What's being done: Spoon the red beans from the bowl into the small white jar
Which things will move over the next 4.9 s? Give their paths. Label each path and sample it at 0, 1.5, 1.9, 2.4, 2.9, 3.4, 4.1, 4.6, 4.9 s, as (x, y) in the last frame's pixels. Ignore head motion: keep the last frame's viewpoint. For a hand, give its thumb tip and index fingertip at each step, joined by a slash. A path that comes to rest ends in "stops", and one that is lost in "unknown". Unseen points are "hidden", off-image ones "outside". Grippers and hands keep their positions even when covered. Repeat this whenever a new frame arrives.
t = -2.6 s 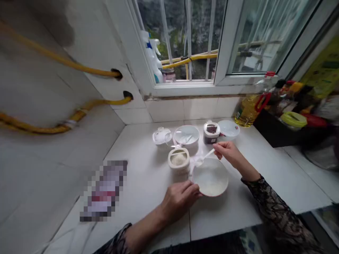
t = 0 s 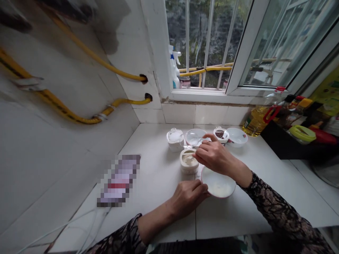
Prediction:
small white plastic spoon: (192, 155) (198, 155) (200, 158) (198, 158) (198, 159) (221, 169) (217, 175) (218, 170) (219, 168)
right hand: (192, 152)/(200, 159) (205, 150)/(209, 158) (209, 160)/(212, 165) (207, 160)/(209, 165) (207, 162)/(210, 167) (226, 161)/(235, 169) (219, 163)/(232, 172) (223, 157)/(232, 167) (223, 156)/(232, 166)

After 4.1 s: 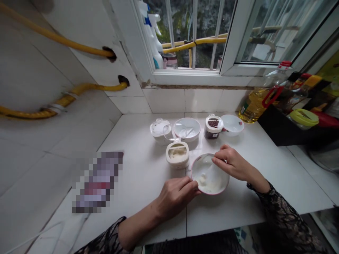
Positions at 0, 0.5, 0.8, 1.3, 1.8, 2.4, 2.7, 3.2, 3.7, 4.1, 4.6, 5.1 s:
small white plastic spoon: (208, 171) (210, 164) (211, 162) (211, 161) (204, 148) (202, 146) (215, 163) (207, 169) (208, 169) (211, 164) (203, 147) (195, 150)
right hand: (212, 157)/(226, 167) (215, 150)/(227, 160) (216, 148)/(226, 158) (216, 148)/(226, 158) (214, 140)/(219, 152) (216, 145)/(217, 155) (220, 152)/(232, 159) (213, 158)/(224, 168) (212, 160)/(226, 170) (217, 151)/(226, 160) (212, 137)/(216, 150) (210, 146)/(212, 157)

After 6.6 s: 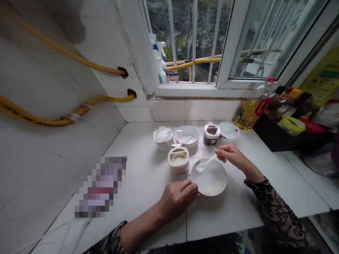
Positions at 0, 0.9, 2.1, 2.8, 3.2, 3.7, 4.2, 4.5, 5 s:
small white plastic spoon: (207, 162) (207, 164) (210, 172) (205, 155) (186, 157) (217, 165) (219, 178) (218, 183) (219, 167)
right hand: (213, 151)/(222, 160) (210, 155)/(222, 164) (214, 159)/(225, 166) (213, 145)/(220, 156) (195, 155)/(199, 163) (221, 157)/(230, 166) (221, 166)/(231, 176) (220, 170)/(232, 179) (221, 163)/(233, 174)

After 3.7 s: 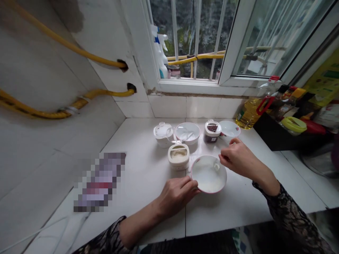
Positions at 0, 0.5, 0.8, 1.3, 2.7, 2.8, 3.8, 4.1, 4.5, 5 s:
small white plastic spoon: (218, 163) (219, 176) (219, 180) (220, 165) (216, 175) (215, 175) (206, 154) (186, 155) (207, 161) (204, 174)
right hand: (221, 155)/(231, 164) (221, 164)/(231, 174) (220, 168)/(232, 177) (221, 161)/(234, 172) (221, 169)/(234, 180) (221, 168)/(234, 178) (217, 147)/(224, 161) (193, 153)/(199, 162) (212, 151)/(225, 159) (206, 163)/(217, 171)

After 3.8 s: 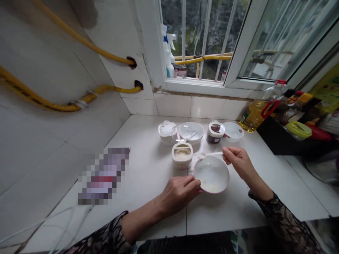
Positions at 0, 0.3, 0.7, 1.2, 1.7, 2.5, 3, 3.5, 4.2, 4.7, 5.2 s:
small white plastic spoon: (210, 154) (191, 154) (210, 161) (207, 175) (207, 171) (210, 155) (193, 152) (207, 165) (208, 173) (211, 164) (211, 165)
right hand: (221, 147)/(228, 162) (198, 153)/(203, 162) (216, 152)/(229, 160) (209, 163)/(220, 172) (210, 157)/(220, 166) (216, 144)/(221, 155) (203, 152)/(202, 157) (211, 156)/(220, 165) (211, 161)/(224, 169) (217, 154)/(226, 161) (216, 154)/(225, 161)

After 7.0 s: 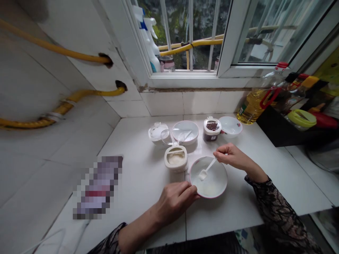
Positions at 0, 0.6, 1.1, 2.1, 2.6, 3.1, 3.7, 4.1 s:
small white plastic spoon: (208, 168) (196, 146) (201, 159) (205, 170) (200, 148) (201, 151) (205, 179) (209, 169)
right hand: (212, 154)/(223, 162) (208, 139)/(211, 152) (210, 148)/(220, 160) (210, 157)/(223, 165) (211, 140)/(215, 154) (215, 145)/(219, 157) (208, 166)/(221, 172) (212, 156)/(222, 164)

